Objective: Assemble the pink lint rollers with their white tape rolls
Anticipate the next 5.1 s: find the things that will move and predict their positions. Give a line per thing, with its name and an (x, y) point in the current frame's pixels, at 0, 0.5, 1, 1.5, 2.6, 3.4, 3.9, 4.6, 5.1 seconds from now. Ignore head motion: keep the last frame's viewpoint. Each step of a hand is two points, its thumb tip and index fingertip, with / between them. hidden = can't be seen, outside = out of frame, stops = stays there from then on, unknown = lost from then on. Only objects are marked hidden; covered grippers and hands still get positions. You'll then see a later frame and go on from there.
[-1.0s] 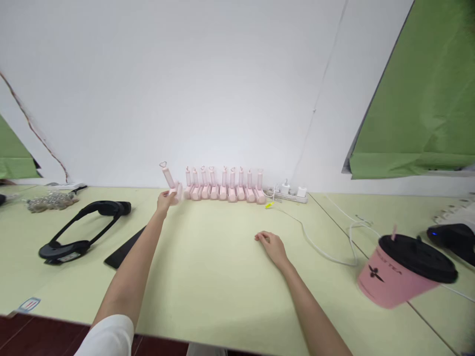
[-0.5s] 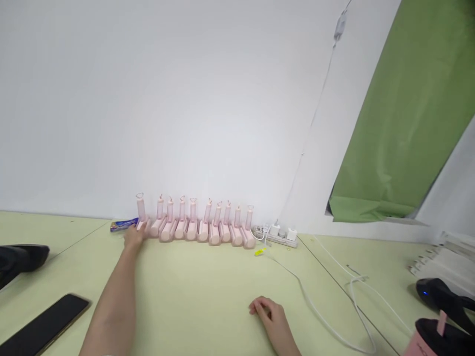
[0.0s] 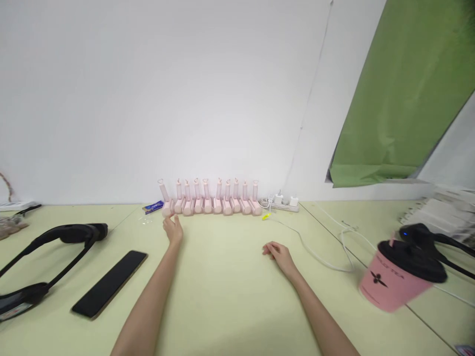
white tape roll: (168, 209) (168, 209) (168, 209) (170, 208) (218, 238) (242, 244) (241, 244) (250, 243) (258, 241)
pink lint roller frame: (167, 206) (167, 206) (167, 206) (169, 205) (221, 242) (247, 249) (247, 249) (256, 250) (264, 247)
translucent pink roller handle: (164, 191) (164, 191) (164, 191) (166, 192) (242, 257) hidden hidden (308, 246) (308, 246)
translucent roller cover: (168, 211) (168, 211) (168, 211) hidden (216, 237) (240, 243) (240, 244) (249, 242) (258, 241)
left hand: (175, 217)/(173, 215) (191, 245)/(191, 240) (177, 239)/(176, 233) (177, 208)/(173, 205) (216, 257)/(222, 249) (183, 307)/(180, 280) (217, 272)/(216, 254) (253, 251)/(247, 234) (256, 247)/(252, 233)
right hand: (268, 245)/(263, 250) (269, 248)/(264, 251) (267, 248)/(263, 252) (263, 251)/(265, 253) (257, 258)/(255, 243) (261, 260)/(251, 253) (260, 261)/(249, 256) (268, 245)/(265, 237) (262, 248)/(259, 242)

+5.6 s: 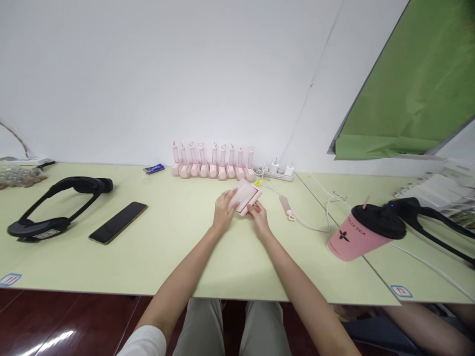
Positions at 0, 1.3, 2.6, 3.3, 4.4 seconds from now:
white tape roll: (244, 195) (240, 206) (248, 207) (246, 209) (249, 216)
pink lint roller frame: (250, 203) hidden hidden hidden (249, 225)
translucent roller cover: (242, 193) (177, 197) stops
left hand: (236, 202)/(235, 188) (242, 213)/(241, 202) (241, 209)/(243, 202) (240, 203)/(242, 201) (246, 221)/(238, 216)
right hand: (249, 204)/(249, 200) (251, 206)/(247, 200) (243, 215)/(246, 200) (241, 216)/(246, 203) (256, 208)/(252, 212)

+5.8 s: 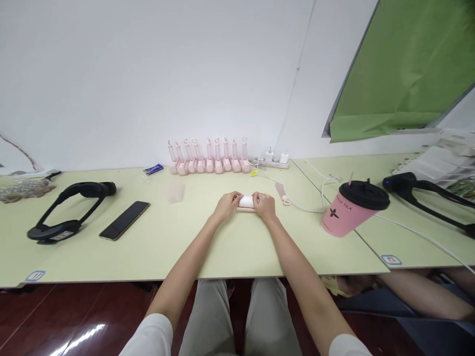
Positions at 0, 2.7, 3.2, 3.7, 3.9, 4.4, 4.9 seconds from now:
white tape roll: (246, 202) (232, 197) (237, 196) (236, 192) (236, 193) stops
pink lint roller frame: (246, 210) (240, 172) (190, 179) stops
left hand: (241, 195)/(241, 198) (235, 198)/(232, 199) (216, 189)/(212, 184) (230, 197)/(226, 187) (228, 196)/(223, 188) (230, 199)/(230, 188) (218, 187)/(214, 177)
right hand: (255, 194)/(253, 199) (241, 159)/(240, 170) (240, 184)/(239, 192) (244, 194)/(244, 185) (243, 197)/(244, 186) (242, 198)/(243, 189) (249, 199)/(252, 186)

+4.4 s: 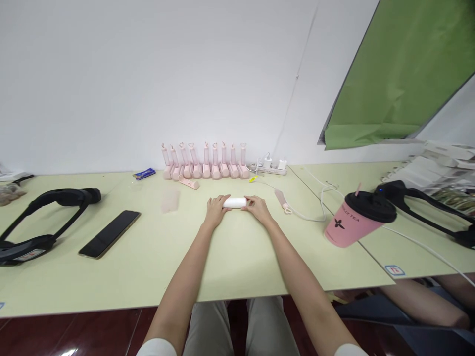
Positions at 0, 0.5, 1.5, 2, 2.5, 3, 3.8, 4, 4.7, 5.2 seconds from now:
translucent pink roller handle: (281, 198) (281, 198) (275, 185) (232, 205) (197, 192) (194, 203) (193, 202) (188, 200) (238, 209) (240, 218)
small pink handle connector: (286, 208) (286, 208) hidden hidden (265, 197) (271, 202) (273, 204) (270, 198) (246, 208) (245, 217)
left hand: (231, 207)/(230, 196) (218, 195)/(214, 185) (204, 194)/(202, 188) (229, 208)/(226, 201) (203, 193)/(203, 199) (189, 198)/(186, 197) (190, 206)/(190, 199) (187, 205)/(186, 198) (240, 211)/(237, 207) (239, 221)/(238, 218)
right hand: (243, 207)/(243, 197) (250, 207)/(253, 193) (279, 193)/(277, 184) (237, 207)/(235, 202) (257, 193)/(256, 202) (276, 194)/(271, 197) (273, 205)/(271, 203) (273, 200)/(267, 197) (246, 207)/(246, 207) (244, 216)/(247, 217)

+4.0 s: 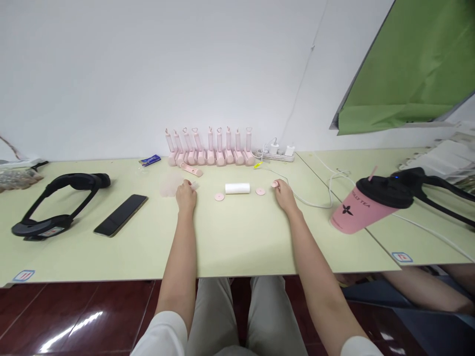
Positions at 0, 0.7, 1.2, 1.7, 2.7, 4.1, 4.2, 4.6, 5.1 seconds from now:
translucent pink roller handle: (193, 185) (243, 194) (244, 203) hidden hidden (281, 177) stops
small pink handle connector: (275, 184) (250, 193) (249, 202) (249, 203) (253, 195) hidden hidden (277, 186) (277, 186)
round pink end cap: (260, 191) (260, 191) (260, 191) (260, 191) hidden (255, 180) (255, 180) (251, 182) (247, 183)
left hand: (192, 190)/(191, 184) (245, 197)/(241, 193) (243, 206)/(242, 203) (246, 208)/(243, 204) (248, 195)/(250, 191) (246, 197)/(243, 186) (246, 197)/(244, 188) (250, 200)/(247, 191) (251, 200)/(245, 178)
right hand: (279, 186)/(273, 183) (251, 192)/(250, 193) (248, 202)/(251, 203) (252, 203)/(252, 205) (253, 194)/(254, 197) (254, 182)/(256, 174) (251, 184)/(253, 176) (248, 183)/(249, 179) (249, 186)/(245, 179)

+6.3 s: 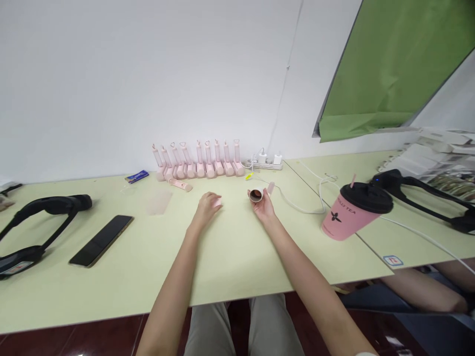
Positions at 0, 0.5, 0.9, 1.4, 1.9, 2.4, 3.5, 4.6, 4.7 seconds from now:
white tape roll: (256, 197) (244, 205) (243, 203) (242, 201) (235, 190) (233, 195) (241, 195) (229, 197) (227, 200)
pink lint roller frame: (180, 184) (180, 184) (180, 184) (180, 184) (180, 184) (180, 184) (216, 199) (221, 208) (224, 210)
round pink end cap: (218, 202) (241, 204) (242, 204) (241, 202) (222, 191) (221, 195) (230, 193) (215, 196) (213, 199)
round pink end cap: hidden hidden hidden hidden (248, 189) (245, 194) (253, 197) (242, 198) (241, 200)
left hand: (222, 205)/(222, 199) (245, 211)/(245, 201) (245, 210)/(244, 202) (240, 208)/(243, 194) (229, 199)/(223, 187) (212, 197)/(204, 188) (222, 198)/(216, 184) (208, 200)/(208, 206) (210, 198)/(213, 205)
right hand: (264, 187)/(259, 190) (247, 193)/(243, 198) (246, 195)/(242, 198) (246, 195)/(240, 194) (242, 196)/(245, 188) (243, 196)/(249, 187) (249, 199)/(246, 190) (236, 200)/(235, 191) (234, 202)/(233, 194)

